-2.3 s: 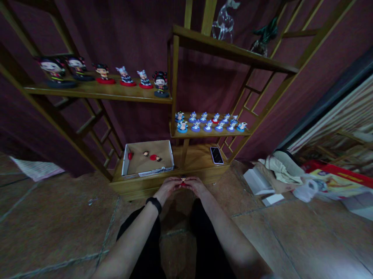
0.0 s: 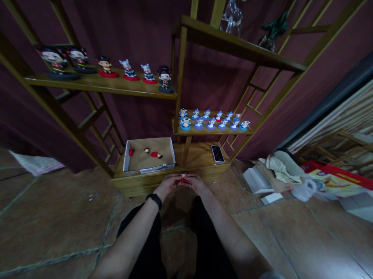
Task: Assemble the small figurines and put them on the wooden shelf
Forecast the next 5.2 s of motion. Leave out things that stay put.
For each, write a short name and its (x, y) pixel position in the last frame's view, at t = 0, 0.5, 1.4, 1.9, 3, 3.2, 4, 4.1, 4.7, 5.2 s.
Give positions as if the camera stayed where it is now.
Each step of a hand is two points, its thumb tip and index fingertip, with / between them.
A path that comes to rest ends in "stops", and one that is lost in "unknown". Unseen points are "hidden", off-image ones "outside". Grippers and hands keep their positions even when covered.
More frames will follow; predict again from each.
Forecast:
right hand: (184, 177)/(185, 177) (186, 178)/(187, 177) (187, 178)/(188, 173) (187, 177)/(188, 173) (186, 176)/(187, 174) (187, 176)/(188, 174) (186, 176)/(188, 176) (186, 176)/(188, 176) (188, 174)/(187, 175) (191, 169)/(187, 176)

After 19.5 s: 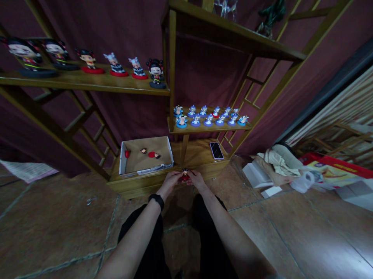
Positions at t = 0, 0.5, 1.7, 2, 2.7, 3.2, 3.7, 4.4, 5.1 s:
small red figurine with black hair: (185, 176) (185, 176) (185, 178) (185, 178) (184, 178) (184, 178) (184, 178) (183, 178) (184, 189)
left hand: (185, 173)/(186, 175) (185, 173)/(186, 176) (186, 177)/(186, 177) (185, 178)/(185, 176) (184, 179)/(183, 175) (183, 178)/(182, 174) (184, 177)/(183, 172) (184, 175)/(183, 174) (187, 188)/(185, 188)
right hand: (187, 172)/(186, 173) (188, 172)/(186, 174) (185, 175)/(185, 176) (184, 177)/(186, 177) (185, 177)/(188, 176) (185, 176)/(188, 175) (185, 176)/(187, 175) (184, 176)/(186, 175) (186, 189)/(187, 187)

